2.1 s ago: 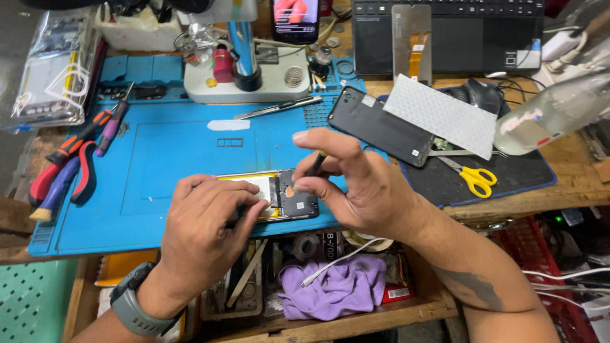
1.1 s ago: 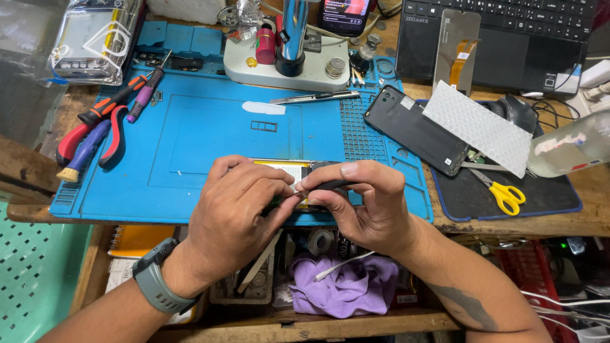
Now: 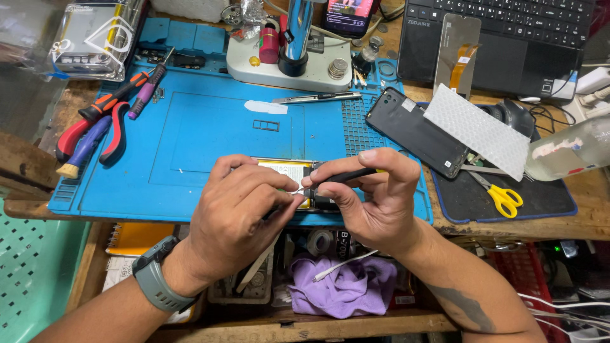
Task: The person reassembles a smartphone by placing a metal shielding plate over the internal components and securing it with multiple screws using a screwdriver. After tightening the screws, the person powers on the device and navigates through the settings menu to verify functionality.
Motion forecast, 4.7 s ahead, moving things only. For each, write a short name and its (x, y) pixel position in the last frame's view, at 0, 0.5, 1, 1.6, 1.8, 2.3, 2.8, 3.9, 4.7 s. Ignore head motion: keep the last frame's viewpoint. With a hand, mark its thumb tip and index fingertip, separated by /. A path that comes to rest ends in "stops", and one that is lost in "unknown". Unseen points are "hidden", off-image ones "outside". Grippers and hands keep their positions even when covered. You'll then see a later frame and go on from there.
black precision screwdriver with yellow cap: (343, 177) (336, 186) (332, 189) (326, 188) (336, 180) (362, 129) (351, 132) (344, 132) (345, 126)
left hand: (298, 200)/(284, 203) (293, 199)/(278, 203) (291, 200)/(277, 204) (291, 200)/(277, 202) (292, 198)/(282, 196) (291, 202)/(279, 195) (293, 199)/(277, 194) (287, 192)/(279, 182) (279, 191)/(279, 180)
right hand: (327, 189)/(364, 157) (318, 199)/(352, 175) (313, 202)/(345, 179) (308, 201)/(338, 182) (319, 193)/(354, 167) (348, 140)/(374, 97) (340, 140)/(356, 105) (327, 140)/(345, 106) (331, 130)/(340, 102)

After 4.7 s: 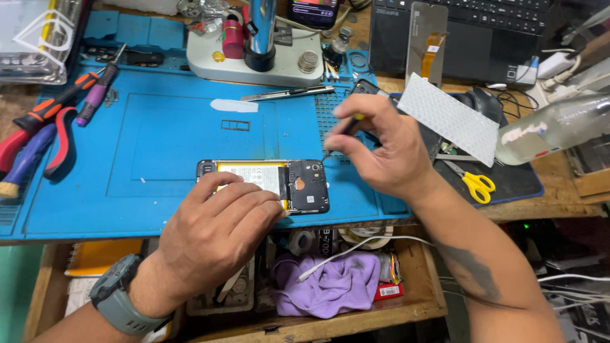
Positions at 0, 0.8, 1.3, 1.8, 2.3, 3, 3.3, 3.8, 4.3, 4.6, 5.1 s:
black precision screwdriver with yellow cap: (345, 132) (319, 189) (294, 201) (297, 205) (296, 207) (343, 159) (342, 158) (338, 158) (337, 153) stops
left hand: (275, 217)/(275, 203) (270, 200)/(269, 192) (264, 204)/(258, 200) (264, 205)/(256, 202) (267, 205)/(257, 199) (268, 226)/(292, 198) (269, 228)/(292, 201) (264, 230)/(289, 201) stops
right hand: (328, 137)/(338, 105) (311, 207)/(342, 180) (285, 218)/(306, 196) (285, 219)/(304, 205) (284, 223)/(298, 211) (341, 163)/(350, 129) (337, 163)/(343, 131) (327, 164)/(338, 132) (321, 157)/(330, 126) (312, 157)/(335, 120) (321, 157)/(335, 128)

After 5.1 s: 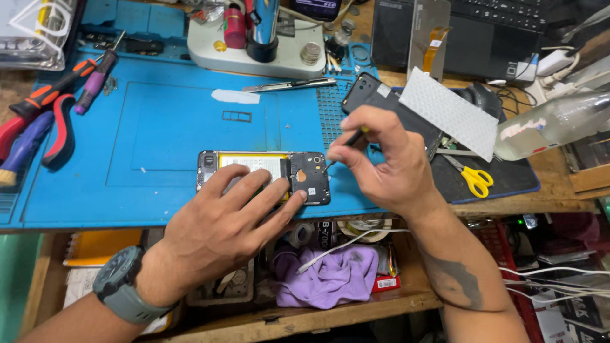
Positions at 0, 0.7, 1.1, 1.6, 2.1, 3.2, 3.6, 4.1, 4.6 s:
black precision screwdriver with yellow cap: (349, 144) (315, 82) (309, 90) (306, 149) (298, 160) (304, 159) (343, 147) (336, 149) (337, 138)
left hand: (271, 221)/(298, 192) (270, 221)/(295, 191) (276, 223)/(294, 189) (267, 186)/(257, 166) (260, 184)/(255, 175) (262, 183)/(257, 175) (259, 180)/(260, 166) (261, 182)/(262, 168) (269, 188)/(266, 176)
right hand: (333, 148)/(349, 119) (301, 89)/(312, 47) (298, 99)/(309, 59) (305, 163)/(325, 128) (295, 170)/(318, 139) (306, 170)/(326, 141) (340, 152)/(352, 123) (332, 158)/(341, 128) (330, 150)/(329, 123)

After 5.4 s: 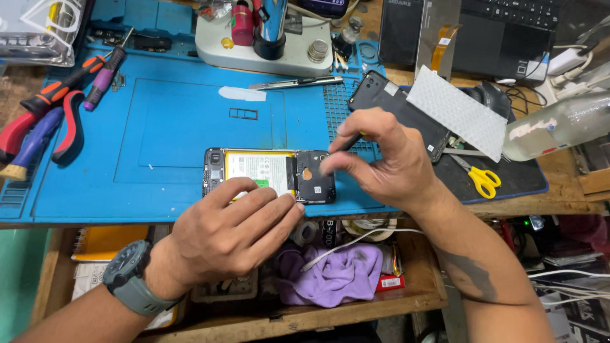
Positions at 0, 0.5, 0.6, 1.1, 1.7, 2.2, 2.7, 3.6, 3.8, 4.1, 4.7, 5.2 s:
black precision screwdriver with yellow cap: (347, 144) (383, 172) (400, 209) (398, 273) (389, 280) (369, 280) (366, 283) (342, 120) (339, 126) (335, 129) (330, 130) (329, 121)
left hand: (278, 226)/(296, 205) (303, 260)/(318, 240) (314, 262)/(323, 249) (318, 257)/(318, 246) (318, 262)/(308, 258) (314, 260)/(305, 256) (311, 251)/(305, 244) (297, 222)/(274, 187) stops
right hand: (323, 160)/(343, 122) (385, 188)/(403, 155) (396, 235)/(425, 199) (387, 299)/(408, 276) (409, 301)/(354, 266) (344, 304)/(394, 305) (349, 297)/(385, 308) (336, 128)/(349, 83) (334, 134)/(343, 94) (328, 134)/(336, 97) (322, 136)/(330, 99) (316, 134)/(326, 94)

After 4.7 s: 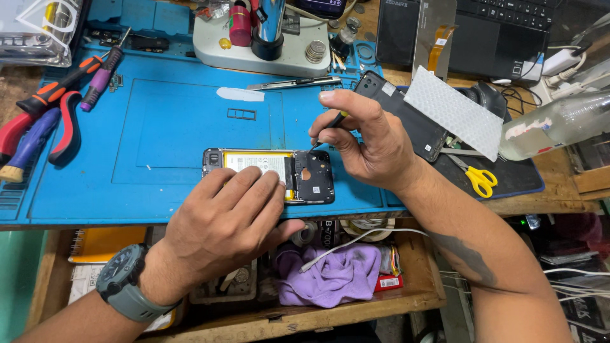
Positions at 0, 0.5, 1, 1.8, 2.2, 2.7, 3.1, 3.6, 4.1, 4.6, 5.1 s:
black smartphone: (268, 176) (268, 176) (268, 176) (268, 176) (276, 178) (280, 181) (282, 184) (279, 182) (282, 183) (264, 136) (212, 141)
black precision screwdriver with yellow cap: (330, 128) (328, 120) (331, 119) (387, 76) (405, 69) (408, 76) (406, 82) (406, 83) (412, 81) (356, 123) (365, 133)
left hand: (297, 223)/(274, 189) (298, 224)/(275, 190) (300, 222)/(277, 187) (288, 206)/(273, 141) (288, 210)/(278, 147) (290, 219)/(286, 157) (294, 222)/(292, 158) (292, 221)/(283, 155) (293, 219)/(290, 155) (283, 180)/(252, 113) (168, 141)/(262, 125)
right hand: (322, 134)/(330, 96) (316, 132)/(326, 92) (317, 131)/(332, 91) (372, 85)/(407, 38) (392, 72)/(433, 30) (393, 82)/(433, 40) (388, 88)/(430, 47) (387, 90)/(430, 49) (387, 87)/(426, 40) (346, 134)/(340, 112) (360, 146)/(358, 117)

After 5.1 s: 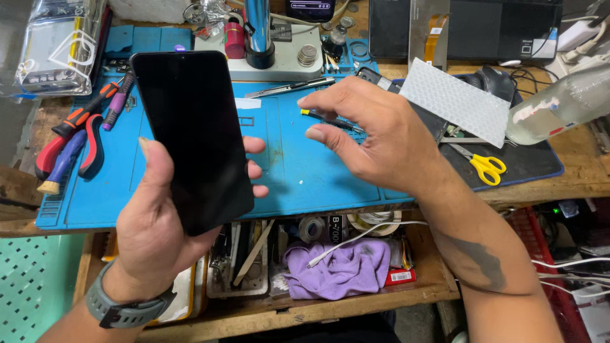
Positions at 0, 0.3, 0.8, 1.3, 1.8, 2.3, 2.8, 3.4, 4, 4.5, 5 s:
black smartphone: (193, 141) (203, 159) (220, 188) (223, 188) (223, 187) (212, 175) (207, 143) (210, 146) (226, 154) (224, 152) (232, 156)
left hand: (139, 141)/(227, 122) (139, 152)/(240, 145) (162, 168)/(260, 190) (163, 170)/(262, 192) (165, 169)/(263, 187) (154, 171)/(255, 170) (154, 146)/(246, 142) (156, 146)/(237, 139) (169, 152)/(259, 153) (169, 149)/(261, 152) (176, 151)/(258, 154)
right hand: (316, 135)/(310, 108) (277, 151)/(263, 150) (276, 195)/(267, 200) (280, 198)/(271, 206) (278, 196)/(269, 203) (286, 175)/(270, 169) (278, 177)/(274, 141) (254, 250)/(228, 216) (276, 183)/(285, 99) (268, 181)/(278, 100) (271, 218)/(261, 155)

